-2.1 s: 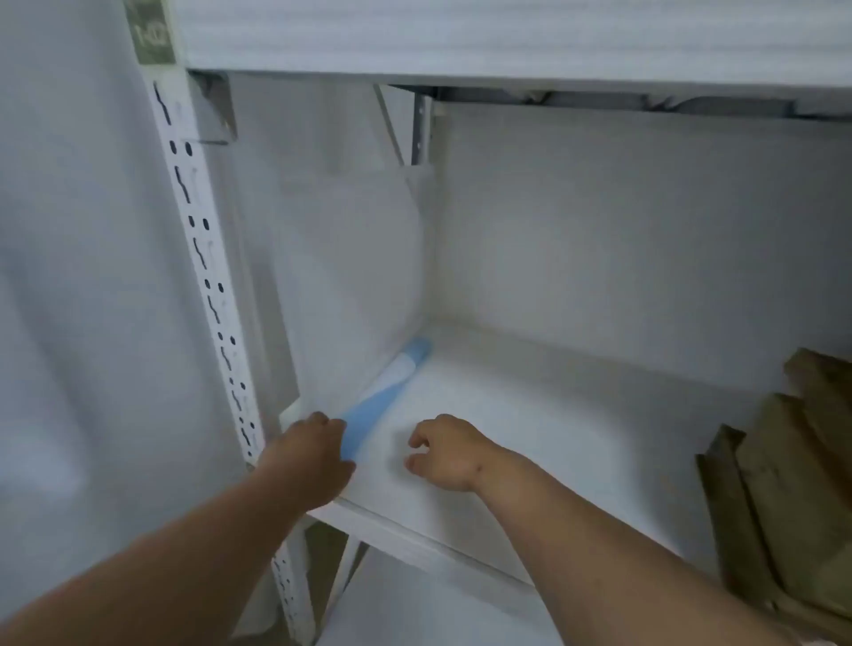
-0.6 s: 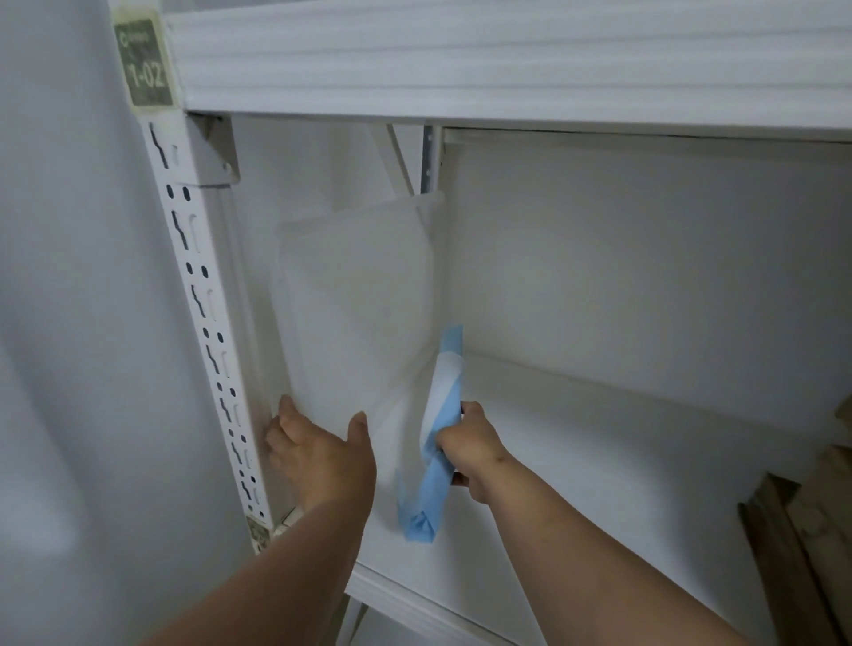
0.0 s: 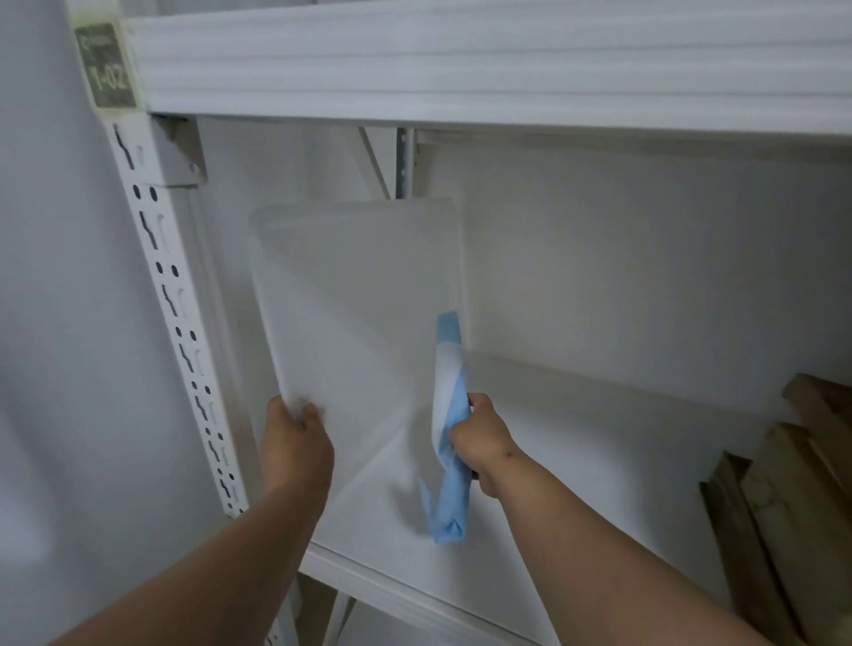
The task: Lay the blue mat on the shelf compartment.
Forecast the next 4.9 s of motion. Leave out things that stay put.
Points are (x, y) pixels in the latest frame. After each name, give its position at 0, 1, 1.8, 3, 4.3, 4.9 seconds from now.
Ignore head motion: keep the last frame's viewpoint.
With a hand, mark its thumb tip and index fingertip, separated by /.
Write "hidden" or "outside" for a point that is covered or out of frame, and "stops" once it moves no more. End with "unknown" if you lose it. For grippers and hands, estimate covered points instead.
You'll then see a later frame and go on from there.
blue and white mat: (450, 426) (498, 509) (466, 492) (471, 478) (494, 373) (478, 478)
white plastic tray: (366, 340) (447, 485) (470, 481) stops
left hand: (305, 402)/(307, 408) (332, 447)/(327, 416) (476, 486)/(472, 465) (354, 409)/(368, 406) (376, 315)/(377, 339) (363, 389)/(348, 388)
right hand: (460, 433)/(457, 406) (513, 515)/(514, 477) (479, 466)/(472, 474) (655, 491)/(661, 474) (647, 386)/(640, 404) (616, 454)/(648, 440)

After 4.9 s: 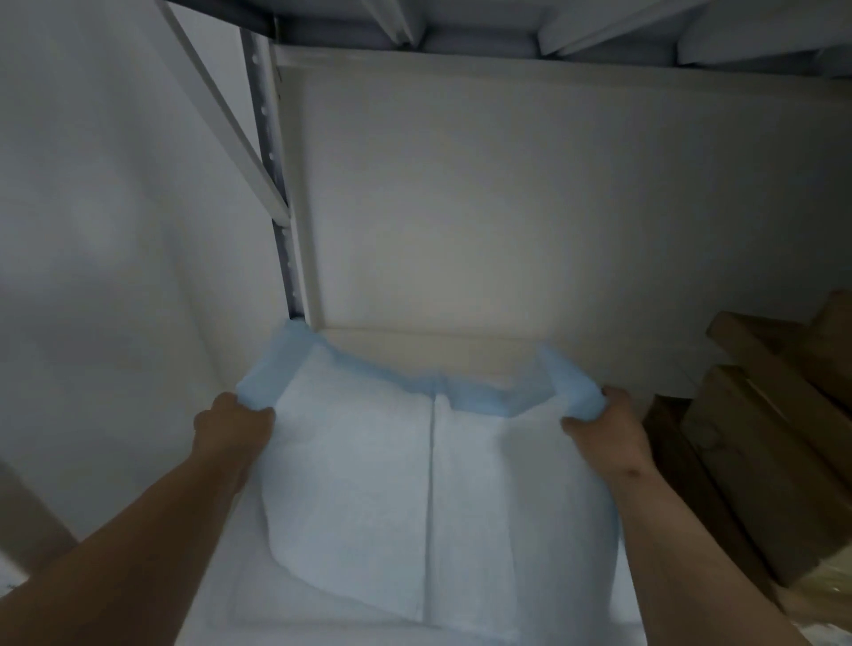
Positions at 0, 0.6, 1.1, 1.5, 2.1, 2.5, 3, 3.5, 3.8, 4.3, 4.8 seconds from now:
blue and white mat: (429, 486) (433, 498) (408, 488) (389, 493) (373, 478) (391, 469) (412, 482) (433, 477) (430, 481) (430, 481) (431, 454)
left hand: (263, 411)/(242, 412) (310, 435)/(280, 381) (424, 481)/(402, 460) (444, 508)/(425, 444) (527, 488)/(544, 458) (527, 425)/(543, 384) (557, 450)/(595, 455) (509, 343)/(526, 351) (510, 338)/(539, 333) (524, 332)/(536, 324) (486, 290)/(498, 281)
right hand: (565, 423)/(590, 400) (593, 416)/(593, 420) (617, 466)/(626, 452) (622, 462)/(622, 468) (560, 493)/(565, 479) (572, 566)/(577, 545) (586, 513)/(583, 498) (610, 531)/(601, 517) (620, 525)/(601, 513) (606, 523)/(604, 483) (614, 495)/(624, 479)

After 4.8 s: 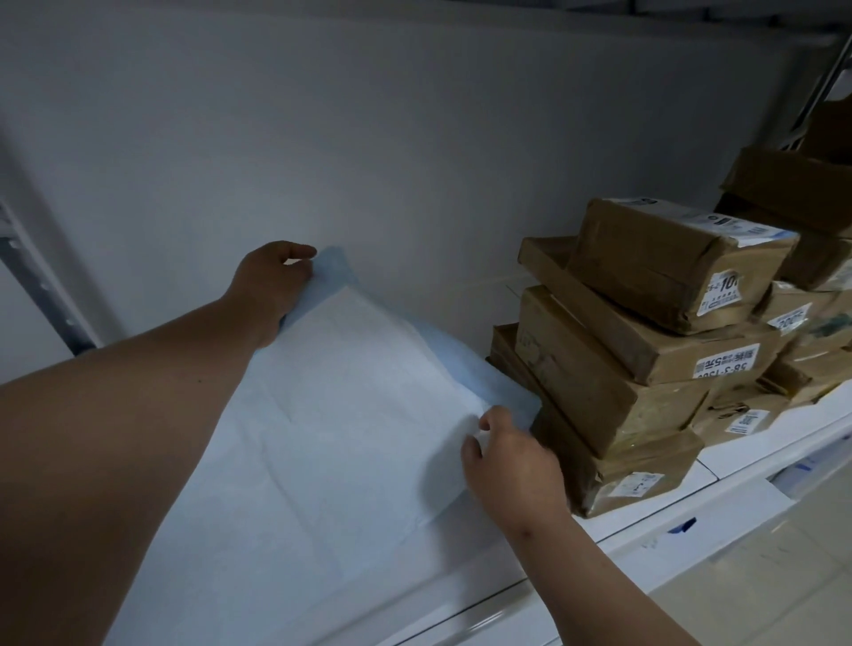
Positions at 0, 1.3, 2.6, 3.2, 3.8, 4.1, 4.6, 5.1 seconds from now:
blue and white mat: (286, 459) (226, 495) (273, 497) (292, 508) (292, 508) (285, 509) (297, 496) (297, 492)
left hand: (308, 264)/(319, 251) (250, 294)/(257, 290) (416, 451)/(400, 388) (200, 507)/(170, 457) (86, 622)/(13, 612) (57, 632)/(29, 638) (139, 624)/(59, 613) (132, 603)/(65, 599)
right hand: (471, 431)/(478, 413) (458, 441)/(465, 454) (451, 446)/(451, 429) (248, 500)/(252, 474) (136, 525)/(67, 506) (125, 498)/(91, 492) (153, 476)/(95, 478) (152, 465)/(124, 462)

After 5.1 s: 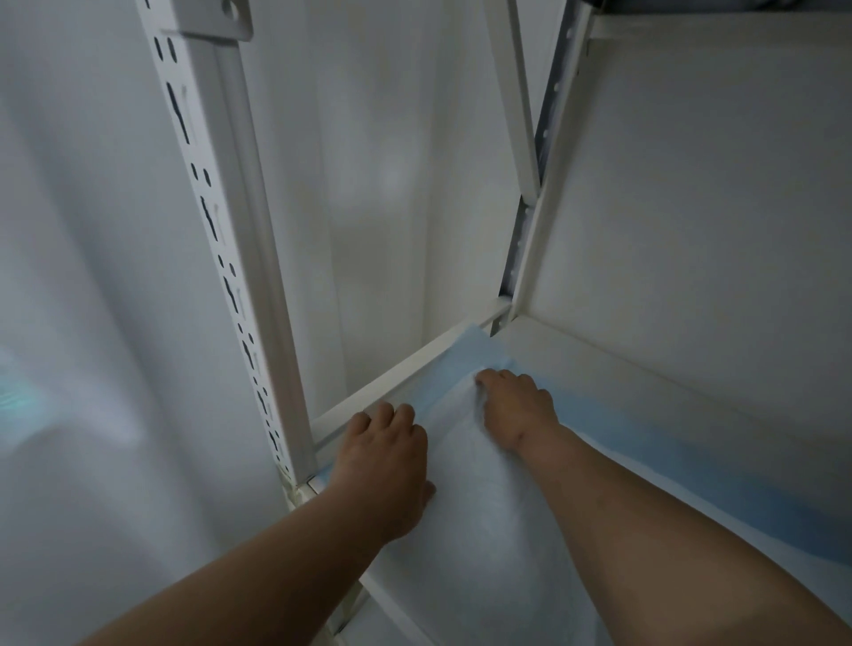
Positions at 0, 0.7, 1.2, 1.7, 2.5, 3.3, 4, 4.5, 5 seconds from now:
blue and white mat: (566, 519) (572, 517) (578, 521) (582, 514) (587, 519) (591, 537) (585, 542) stops
left hand: (438, 470)/(419, 431) (427, 452)/(417, 425) (438, 430)/(440, 420) (452, 460)/(457, 446) (440, 444)/(437, 458) (429, 473)/(432, 438) (478, 488)/(481, 459) (499, 536)/(501, 448) (502, 483)/(499, 446)
right hand: (494, 398)/(481, 381) (497, 381)/(490, 383) (522, 380)/(513, 371) (523, 362)/(535, 342) (579, 319)/(574, 335) (493, 405)/(505, 385) (668, 553)/(722, 535) (700, 636)/outside (740, 617)/(796, 612)

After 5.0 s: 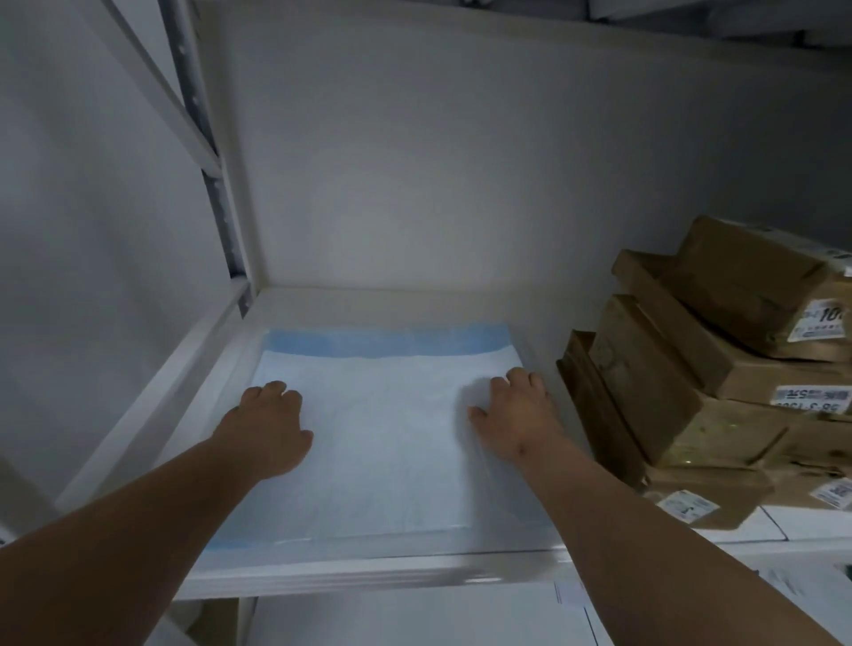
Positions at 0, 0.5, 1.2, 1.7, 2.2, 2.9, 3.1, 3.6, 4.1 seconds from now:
left hand: (309, 426)/(294, 402) (303, 410)/(287, 390) (295, 404)/(284, 373) (308, 391)/(315, 359) (342, 439)/(312, 392) (343, 469)/(312, 413) (337, 463)/(309, 407) (337, 459)/(308, 403) (364, 473)/(337, 417)
right hand: (474, 402)/(495, 382) (458, 392)/(500, 367) (448, 384)/(494, 354) (458, 386)/(481, 365) (434, 439)/(474, 396) (445, 462)/(484, 411) (437, 464)/(482, 412) (441, 459)/(479, 408) (445, 466)/(469, 414)

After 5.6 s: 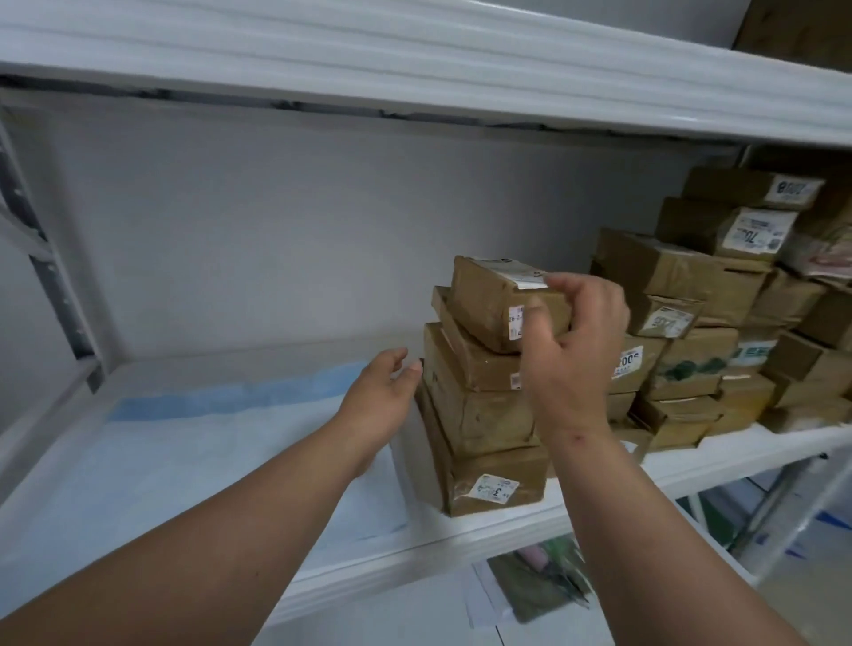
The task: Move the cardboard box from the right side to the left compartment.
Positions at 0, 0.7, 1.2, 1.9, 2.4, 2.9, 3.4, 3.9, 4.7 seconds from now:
small cardboard box with torn '10' label: (506, 301) (506, 301) (506, 301) (488, 277) (461, 281) (460, 283) (271, 281) (146, 303) (229, 349)
flat cardboard box with '58-3' label: (486, 353) (486, 353) (486, 353) (482, 346) (459, 350) (460, 351) (275, 358) (152, 380) (240, 403)
taped olive-brown cardboard box: (479, 404) (479, 404) (479, 404) (475, 396) (455, 402) (455, 403) (273, 413) (152, 441) (90, 432)
left hand: (410, 356)/(403, 342) (454, 317)/(456, 340) (440, 313)/(471, 334) (424, 308)/(463, 325) (405, 310)/(435, 331) (415, 302)/(443, 327) (187, 326)/(215, 338) (68, 356)/(113, 382) (1, 406)/(46, 414)
right hand: (536, 299)/(541, 280) (574, 315)/(537, 324) (571, 295)/(519, 318) (544, 282)/(504, 303) (517, 282)/(475, 314) (513, 283)/(467, 309) (316, 307)/(296, 305) (191, 342)/(184, 331) (268, 380)/(252, 360)

